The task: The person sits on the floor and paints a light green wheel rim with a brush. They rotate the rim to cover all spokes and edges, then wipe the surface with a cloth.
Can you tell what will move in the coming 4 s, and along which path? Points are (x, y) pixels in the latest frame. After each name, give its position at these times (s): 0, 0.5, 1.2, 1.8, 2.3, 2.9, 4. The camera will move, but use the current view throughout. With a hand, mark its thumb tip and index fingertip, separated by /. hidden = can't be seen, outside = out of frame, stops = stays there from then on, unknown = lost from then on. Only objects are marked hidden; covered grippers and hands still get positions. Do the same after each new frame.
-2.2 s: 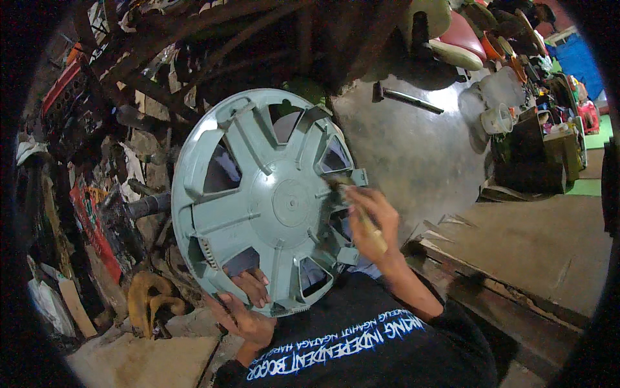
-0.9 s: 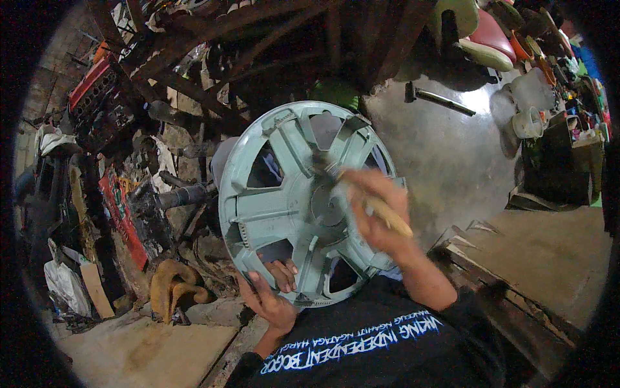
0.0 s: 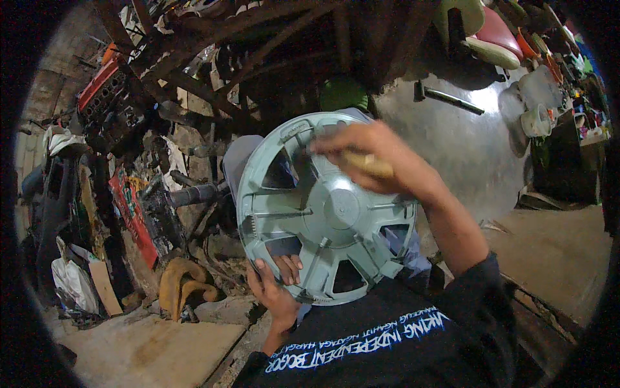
light green plastic wheel cover: (328, 208) (331, 206) (329, 212) (334, 208) (333, 200) (330, 193) (327, 188)
wooden-handled paintbrush: (347, 159) (349, 135) (361, 214) (342, 249) (356, 248) (375, 222) (350, 263)
left hand: (256, 260)/(272, 253) (258, 260)/(271, 256) (254, 258)/(266, 251) (261, 252)/(271, 248) (259, 253)/(258, 245) (263, 245)/(271, 240) (265, 247)/(269, 244)
right hand: (338, 165)/(323, 149) (337, 151)/(325, 141) (363, 225)/(345, 214) (350, 263)/(334, 255) (351, 260)/(343, 252) (365, 230)/(357, 205) (335, 266)/(323, 249)

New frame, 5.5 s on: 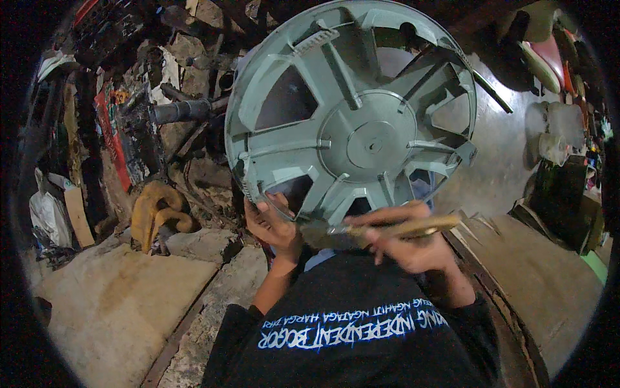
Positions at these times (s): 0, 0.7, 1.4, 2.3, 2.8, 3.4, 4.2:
wooden-handled paintbrush: (382, 231) (409, 208) (381, 227) (372, 234) (398, 241) (404, 209) (455, 164)
left hand: (261, 201)/(252, 189) (282, 197)/(247, 194) (260, 206)/(253, 193) (261, 203)/(249, 192) (260, 203)/(255, 193) (262, 194)/(267, 186) (258, 192)/(261, 184)
right hand: (364, 232)/(350, 219) (396, 204)/(380, 192) (369, 222)/(357, 216) (359, 233)/(348, 227) (381, 248)/(366, 238) (397, 215)/(383, 189) (442, 165)/(439, 148)

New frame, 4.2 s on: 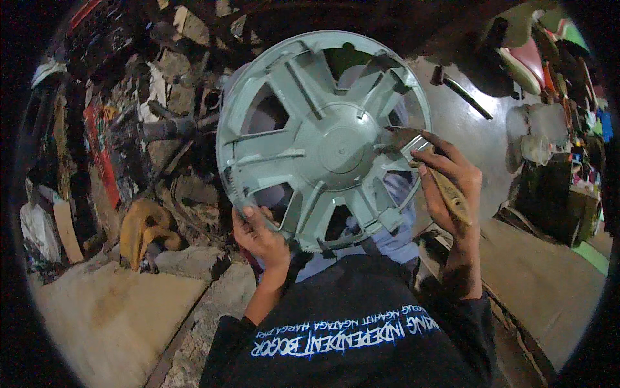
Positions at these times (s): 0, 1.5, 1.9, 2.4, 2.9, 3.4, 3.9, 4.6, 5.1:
light green plastic wheel cover: (327, 143) (328, 145) (327, 145) (323, 145) (325, 149) (321, 161) (325, 163) (322, 153) (317, 143)
wooden-handled paintbrush: (433, 174) (375, 192) (415, 191) (396, 200) (437, 187) (405, 184) (401, 191) (455, 198) (440, 184)
left hand: (244, 208)/(246, 200) (256, 209)/(237, 200) (242, 205)/(240, 198) (246, 217)/(230, 207) (266, 224)/(231, 214) (251, 240)/(234, 229) (255, 241)/(234, 234) (256, 228)/(235, 218) (239, 208)/(228, 204)
right hand: (420, 175)/(416, 159) (355, 191)/(354, 165) (399, 182)/(404, 161) (398, 211)/(388, 177) (418, 193)/(408, 172) (394, 178)/(386, 166) (396, 184)/(395, 167) (443, 186)/(454, 168) (434, 179)/(437, 167)

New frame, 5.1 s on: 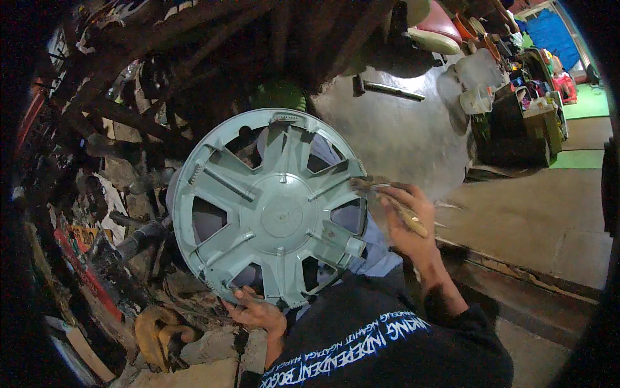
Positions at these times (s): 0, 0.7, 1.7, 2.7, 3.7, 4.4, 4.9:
light green plastic wheel cover: (272, 208) (286, 207) (301, 201) (296, 213) (194, 177) (170, 333) (162, 308)
wooden-handled paintbrush: (392, 204) (393, 209) (401, 197) (331, 189) (463, 150) (155, 119) (140, 147)
left hand: (231, 292)/(220, 290) (264, 305)/(224, 283) (263, 289)/(237, 267) (232, 267)/(236, 260) (159, 304)/(168, 287) outside outside
right hand: (385, 202)/(384, 190) (380, 204)/(377, 194) (381, 199)/(379, 187) (318, 192)/(308, 174) (412, 127)/(394, 117) (160, 112)/(156, 121) (153, 138)/(161, 143)

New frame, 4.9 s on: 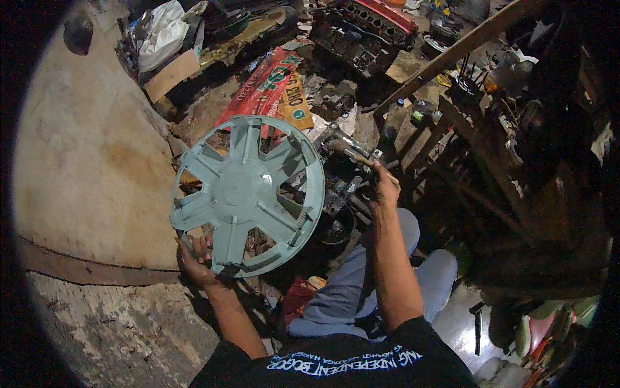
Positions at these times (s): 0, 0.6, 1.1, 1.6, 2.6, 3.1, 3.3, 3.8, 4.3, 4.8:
light green plastic wheel cover: (247, 194) (255, 196) (308, 192) (299, 163) (313, 173) (372, 188) (385, 201) (403, 231) (401, 238) (403, 249)
wooden-handled paintbrush: (366, 159) (290, 119) stops
clear plastic bottle with dark cap: hidden hidden hidden hidden hidden (492, 302) (481, 262) (457, 291) (453, 286) (448, 282)
left hand: (174, 239)/(189, 242) (172, 247)/(187, 241) (190, 232)/(210, 254) (197, 220)/(219, 218) (216, 212)/(237, 208) (288, 161)/(313, 166) (315, 160)/(340, 174) (358, 190)/(367, 203) (356, 187)/(365, 200) (364, 194)/(370, 208)
right hand: (376, 162)/(373, 168) (467, 199)/(466, 188) (445, 272)/(440, 265) (389, 241)/(386, 238) (390, 222)/(402, 220) (479, 300)/(504, 299) (461, 276)/(499, 245) (433, 290)/(459, 267) (433, 291)/(455, 265) (429, 289)/(448, 260)

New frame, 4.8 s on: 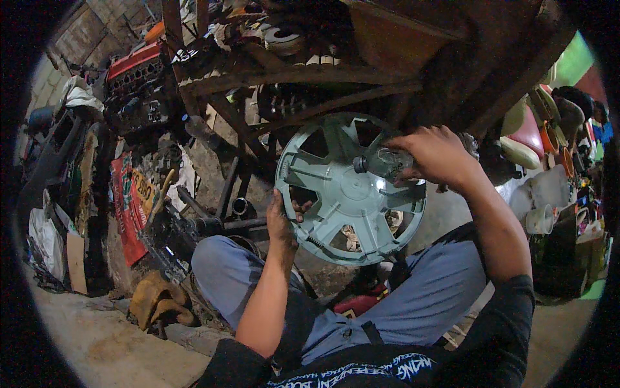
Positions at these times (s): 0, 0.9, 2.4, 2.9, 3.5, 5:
light green plastic wheel cover: (351, 188) (350, 188) (337, 179) (337, 180) (338, 179) (329, 176)
clear plastic bottle with dark cap: (412, 159) (421, 154) (403, 187) (412, 178) (444, 187) (453, 200)
left hand: (272, 189)/(290, 193) (271, 189)/(289, 192) (265, 190)/(282, 188) (266, 189)/(284, 187) (264, 189)/(281, 185) (255, 191)/(269, 187)
right hand: (406, 182)/(390, 147) (417, 172)/(413, 139) (401, 213)/(378, 177) (406, 201)/(386, 169) (440, 216)/(425, 179) (446, 231)/(435, 194)

